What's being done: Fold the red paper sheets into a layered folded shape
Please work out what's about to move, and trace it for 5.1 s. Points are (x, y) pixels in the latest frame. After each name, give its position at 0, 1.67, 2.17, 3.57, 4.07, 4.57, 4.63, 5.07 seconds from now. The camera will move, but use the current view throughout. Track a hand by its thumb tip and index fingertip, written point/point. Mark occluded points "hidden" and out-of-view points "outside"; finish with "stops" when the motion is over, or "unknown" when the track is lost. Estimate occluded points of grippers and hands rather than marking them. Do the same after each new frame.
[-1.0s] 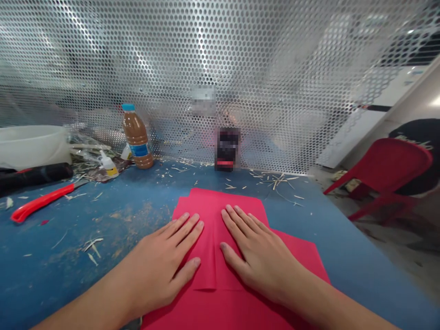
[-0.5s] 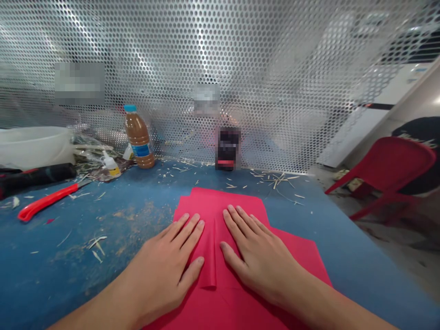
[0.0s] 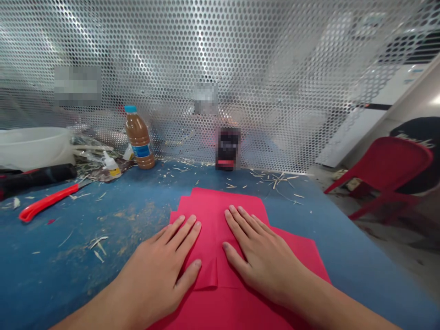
red paper sheet: (188, 252) hidden (186, 265) (198, 266) (189, 257) (223, 270) (223, 272) (222, 256)
red paper sheet: (244, 251) (240, 221) (242, 224) (241, 220) stops
right hand: (226, 244)/(225, 213) (233, 226)/(233, 196) (234, 232)/(228, 216) (221, 241)/(217, 220) (220, 281)/(201, 260) (225, 230)/(235, 218) (224, 233)/(234, 220) (225, 229)/(222, 230)

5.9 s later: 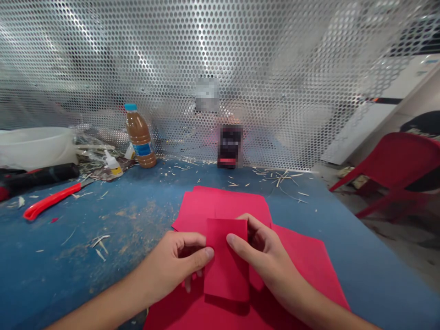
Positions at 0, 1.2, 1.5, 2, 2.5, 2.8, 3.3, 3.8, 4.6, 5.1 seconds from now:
red paper sheet: (227, 259) (225, 270) (226, 271) (227, 274) (227, 274) (227, 273) (227, 274) (224, 273) (215, 275) (213, 267)
left hand: (217, 251)/(202, 269) (213, 236)/(206, 250) (211, 233)/(206, 242) (215, 236)/(206, 248) (215, 238)/(205, 251) (214, 237)/(205, 252) (214, 236)/(205, 251) (207, 232)/(198, 249) (205, 229)/(195, 245) (199, 224)/(192, 239)
right hand: (227, 232)/(228, 234) (221, 246)/(230, 246) (221, 246)/(229, 247) (220, 248)/(229, 249) (221, 248)/(230, 251) (222, 246)/(230, 250) (221, 248)/(231, 251) (235, 227)/(242, 244) (233, 224)/(237, 247) (227, 227)/(238, 253)

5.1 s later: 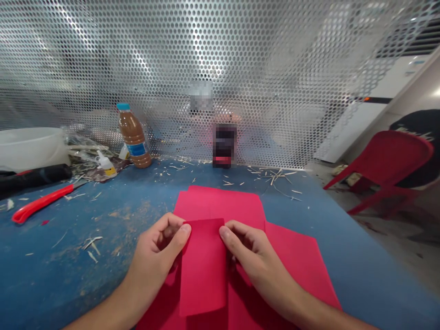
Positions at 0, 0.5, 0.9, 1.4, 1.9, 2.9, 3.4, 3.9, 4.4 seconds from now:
red paper sheet: (204, 266) (202, 255) (199, 245) (197, 238) (202, 240) (197, 235) (189, 252) stops
left hand: (191, 223)/(185, 238) (186, 216)/(178, 233) (183, 212)/(178, 228) (179, 209)/(174, 225) (182, 210)/(177, 228) (181, 204)/(179, 215) (184, 220)/(182, 226) (196, 252)/(199, 256) (199, 257)/(206, 257)
right hand: (218, 226)/(229, 251) (215, 228)/(225, 254) (215, 229)/(219, 247) (213, 232)/(215, 245) (216, 226)/(228, 250) (231, 223)/(245, 270) (217, 250)/(205, 250) (220, 255)/(208, 258) (221, 252)/(209, 256)

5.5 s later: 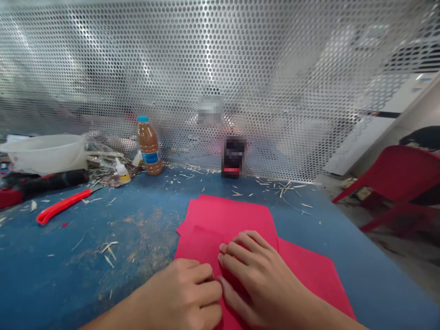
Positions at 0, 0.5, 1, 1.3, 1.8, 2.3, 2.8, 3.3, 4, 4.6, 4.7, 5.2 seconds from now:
red paper sheet: (205, 260) (205, 259) (204, 258) (205, 258) (205, 259) (205, 260) (206, 260) (206, 260) (206, 262) (207, 247) (207, 246) (208, 240)
left hand: (225, 304)/(207, 318) (227, 309)/(205, 317) (227, 311)/(205, 316) (225, 303)/(204, 315) (201, 279)/(214, 307) (201, 269)/(225, 276) (200, 278)/(220, 296) (212, 278)/(219, 294) (214, 317)/(224, 315) (205, 271)/(201, 232) (201, 262)/(202, 232) (193, 249)/(201, 223)
right hand: (225, 277)/(222, 274) (230, 256)/(228, 264) (222, 236)/(213, 232) (224, 234)/(213, 231) (231, 239)/(220, 238) (235, 240)/(226, 243) (236, 244)/(224, 250) (233, 269)/(233, 288) (229, 242)/(227, 250) (216, 243)/(219, 228) (217, 242)/(219, 226) (228, 234)/(222, 217)

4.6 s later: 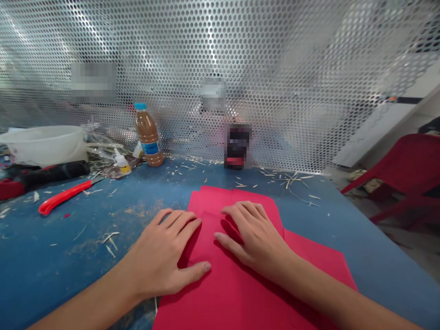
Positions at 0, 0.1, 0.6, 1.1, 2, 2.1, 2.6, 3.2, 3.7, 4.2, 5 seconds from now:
red paper sheet: (208, 238) (209, 237) (210, 231) (212, 225) (201, 229) (199, 225) (201, 219) (213, 221) (209, 241) (218, 239) (212, 247)
left hand: (206, 262)/(202, 223) (202, 253)/(203, 223) (194, 240)/(202, 213) (193, 234)/(197, 207) (192, 220)/(195, 225) (189, 212)/(189, 220) (182, 213)/(178, 194) (198, 217)/(192, 214) (190, 231)/(189, 233) (182, 215)/(186, 210) (204, 239)/(201, 247)
right hand: (218, 234)/(220, 219) (219, 233)/(221, 216) (230, 225)/(224, 207) (234, 218)/(229, 208) (228, 236)/(223, 218) (227, 238)/(226, 232) (221, 227)/(224, 238) (227, 212)/(221, 207) (235, 198)/(219, 227) (221, 218)/(217, 223) (216, 239)/(214, 245)

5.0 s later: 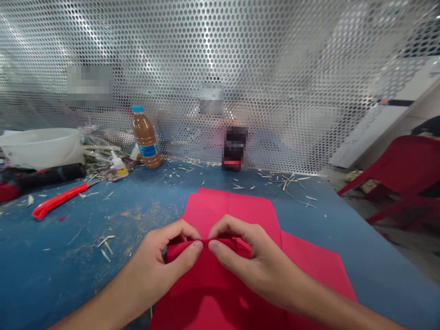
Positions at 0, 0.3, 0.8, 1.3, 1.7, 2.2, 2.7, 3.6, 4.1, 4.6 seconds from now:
red paper sheet: (208, 250) (208, 255) (204, 239) (210, 240) (214, 224) (200, 274) (204, 268) (218, 252) (215, 253) (209, 265)
left hand: (200, 242)/(197, 250) (194, 233)/(187, 250) (187, 221)/(180, 239) (189, 221)/(185, 237) (173, 202)/(171, 214) (181, 273)/(193, 277) (186, 262)/(201, 276) (175, 269)/(190, 244) (174, 245)/(184, 247) (193, 262)/(201, 273)
right hand: (212, 242)/(210, 248) (216, 228)/(219, 237) (233, 201)/(233, 212) (226, 215)/(231, 227) (235, 206)/(238, 221) (220, 275)/(203, 277) (224, 266)/(209, 277) unknown

